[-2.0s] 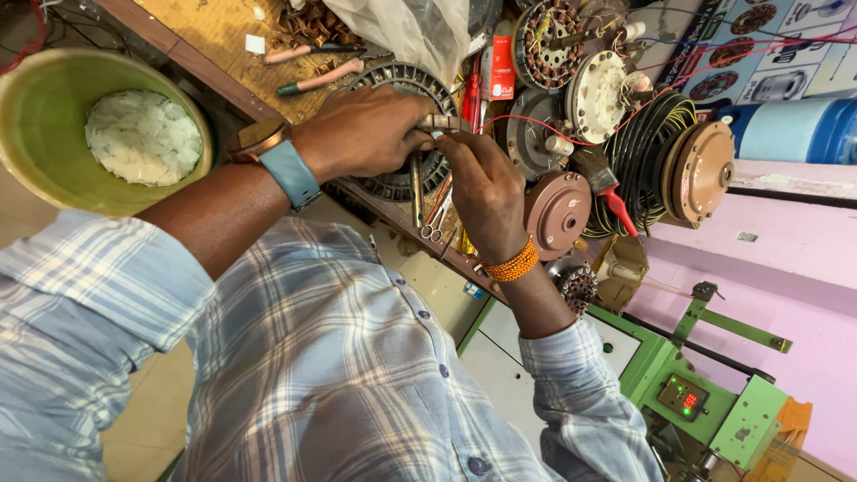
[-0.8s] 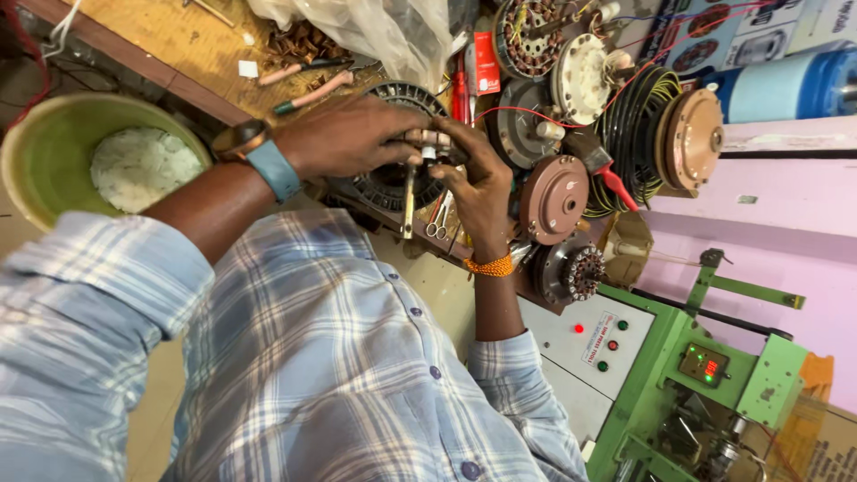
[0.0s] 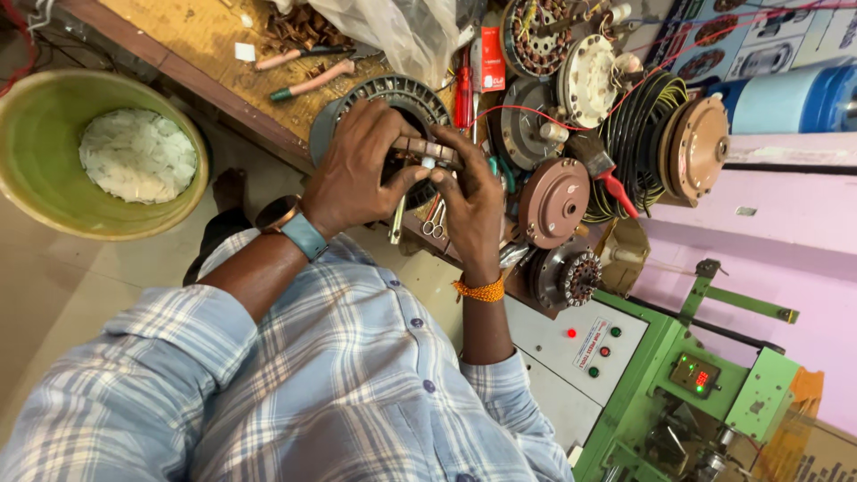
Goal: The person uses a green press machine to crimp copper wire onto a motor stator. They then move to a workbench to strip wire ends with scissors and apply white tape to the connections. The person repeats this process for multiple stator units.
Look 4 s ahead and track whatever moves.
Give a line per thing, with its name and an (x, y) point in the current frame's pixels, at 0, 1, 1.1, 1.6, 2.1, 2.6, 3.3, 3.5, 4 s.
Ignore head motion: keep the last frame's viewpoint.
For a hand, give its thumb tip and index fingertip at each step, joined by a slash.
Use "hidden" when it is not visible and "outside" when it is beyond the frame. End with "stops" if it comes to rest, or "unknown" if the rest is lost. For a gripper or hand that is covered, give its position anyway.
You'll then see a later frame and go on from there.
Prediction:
slotted stator with shiny steel shaft: (418, 149) (422, 160) (425, 163) (417, 165) (424, 157) (421, 156) (420, 174) (427, 153) (427, 141)
left hand: (429, 173)/(404, 134) (411, 147)/(398, 155) (415, 156)/(400, 156) (406, 191)/(409, 149) (431, 181)/(421, 138) (429, 176)/(416, 142) (427, 195)/(423, 151) (434, 175)/(426, 137) (437, 158)/(420, 130)
right hand: (430, 172)/(441, 135) (435, 181)/(426, 140) (437, 183)/(426, 142) (439, 185)/(438, 154) (435, 184)/(448, 142) (435, 170)/(445, 142) (435, 193)/(444, 160) (435, 178)/(451, 145) (437, 161)/(446, 132)

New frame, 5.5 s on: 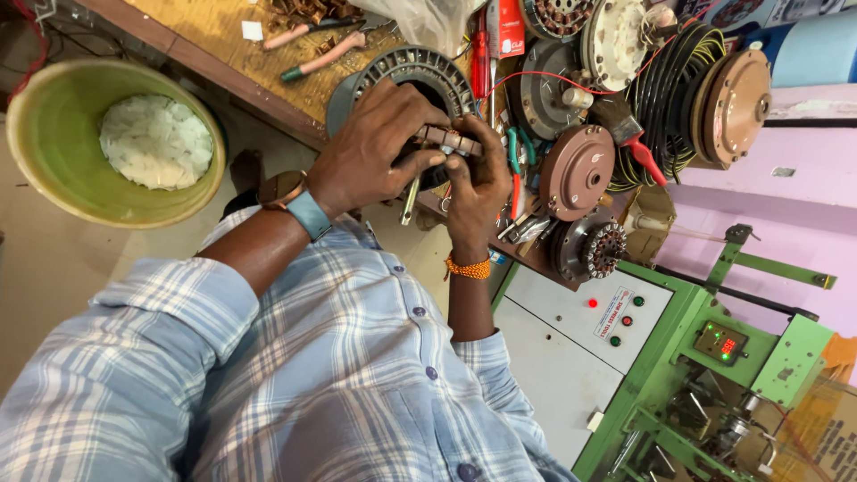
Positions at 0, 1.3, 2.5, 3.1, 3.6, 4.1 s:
slotted stator with shiny steel shaft: (437, 139) (430, 184) (417, 146) (413, 170) (414, 174) (406, 174)
small white insulation paper piece: (446, 150) hidden (422, 154) hidden hidden hidden
left hand: (441, 163)/(440, 120) (429, 198)/(424, 162) (414, 164)/(415, 118) (403, 189)/(408, 148) (400, 192)/(407, 157) (393, 195)/(401, 162)
right hand: (446, 153)/(469, 119) (445, 196)/(459, 161) (421, 162)/(442, 131) (416, 186)/(433, 161) (415, 186)/(433, 161) (413, 188)/(428, 165)

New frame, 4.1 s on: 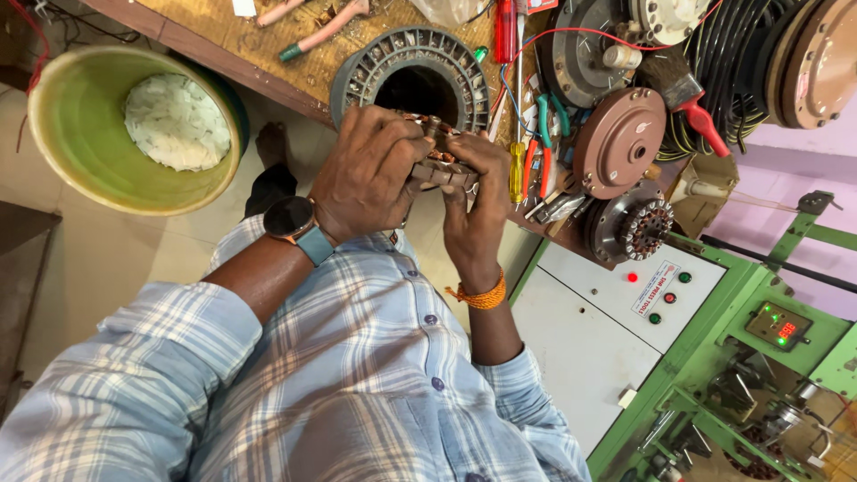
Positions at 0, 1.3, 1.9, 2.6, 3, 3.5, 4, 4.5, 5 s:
slotted stator with shiny steel shaft: (431, 158) (425, 155) (426, 157) (445, 138) (443, 131) (446, 136) (440, 145) stops
left hand: (418, 180)/(425, 145) (414, 174)/(419, 139) (425, 184)/(425, 154) (424, 136)/(443, 116) (435, 150)/(448, 102) (439, 151)/(447, 103) (441, 166)/(435, 130) (438, 162)/(429, 133) (439, 171)/(435, 134)
right hand: (439, 173)/(455, 147) (432, 180)/(447, 147) (442, 178)/(454, 160) (469, 147)/(471, 119) (452, 140)/(478, 107) (457, 142)/(483, 116) (462, 161)/(467, 132) (455, 156)/(462, 136) (456, 168)/(470, 141)

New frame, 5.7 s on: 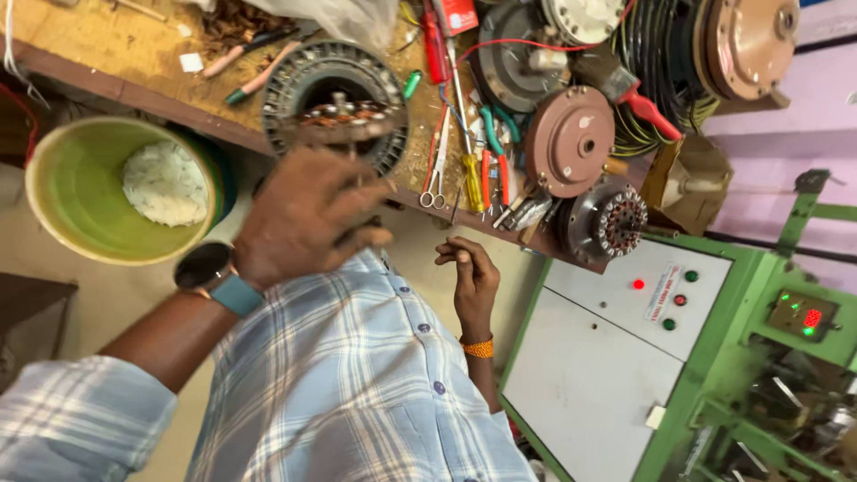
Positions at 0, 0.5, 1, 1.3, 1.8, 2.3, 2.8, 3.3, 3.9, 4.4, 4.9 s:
copper-wound stator with dark shaft: hidden hidden hidden (783, 471) (783, 471) (783, 471) (787, 480) (763, 478) (759, 477) (752, 472) (752, 472)
left hand: (385, 236)/(379, 189) (607, 402)/(592, 378) (735, 435)/(759, 442) (762, 417)/(771, 417) (764, 451)/(776, 445) (761, 450)/(773, 445) (752, 434)/(753, 436) (752, 439)/(760, 443) (753, 444)/(769, 457) (714, 419)/(719, 422) (645, 362)/(649, 360)
right hand: (461, 252)/(452, 241) (614, 442)/(608, 425) outside outside outside outside/(755, 481) (768, 473)/(775, 479) (748, 473)/outside (762, 478)/outside outside outside

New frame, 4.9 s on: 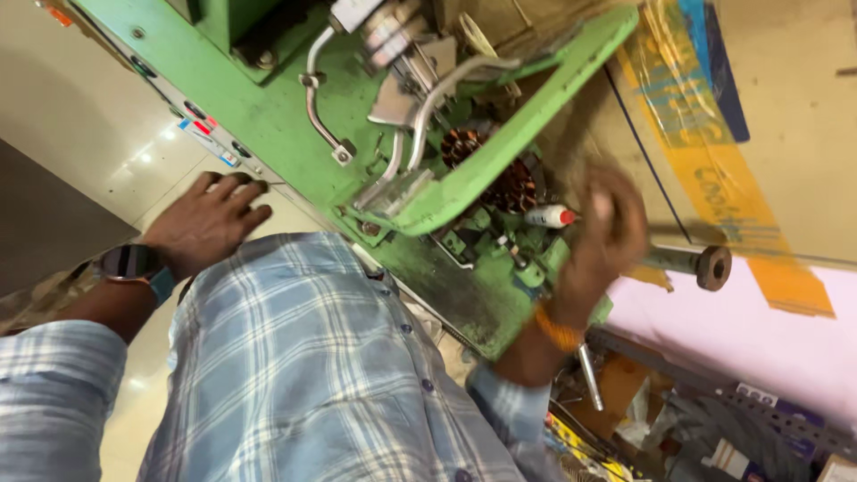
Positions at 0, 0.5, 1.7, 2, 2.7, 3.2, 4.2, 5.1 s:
copper-wound stator with dark shaft: (490, 170) (527, 135) outside outside hidden hidden hidden hidden
left hand: (247, 229)/(263, 209) (183, 262)/(173, 270) outside outside outside outside unknown
right hand: (595, 196)/(597, 176) (501, 131)/(527, 100) outside unknown

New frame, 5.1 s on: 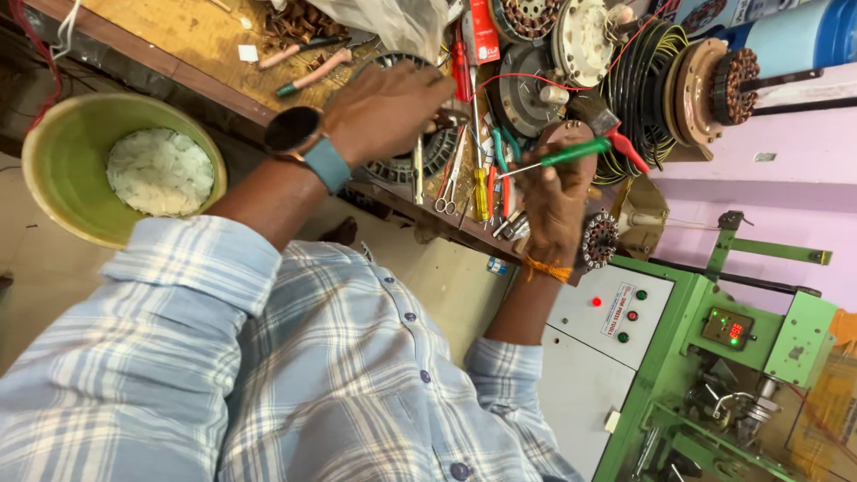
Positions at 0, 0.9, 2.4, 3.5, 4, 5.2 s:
slotted stator with shiny steel shaft: (428, 120) (420, 106) (424, 99) (424, 112) (419, 117) (419, 117)
green-handled screwdriver: (560, 157) (507, 89) (516, 105) (464, 161) hidden hidden
left hand: (426, 124)/(443, 92) (433, 111)/(447, 69) (429, 107)/(426, 78) (419, 124)/(427, 93) (299, 54)/(288, 11) outside/(310, 14)
right hand: (544, 154)/(560, 129) (481, 91)/(494, 69) (511, 99)/(517, 83) (443, 145)/(445, 137) (460, 192)/(453, 188) (449, 213)/(468, 187)

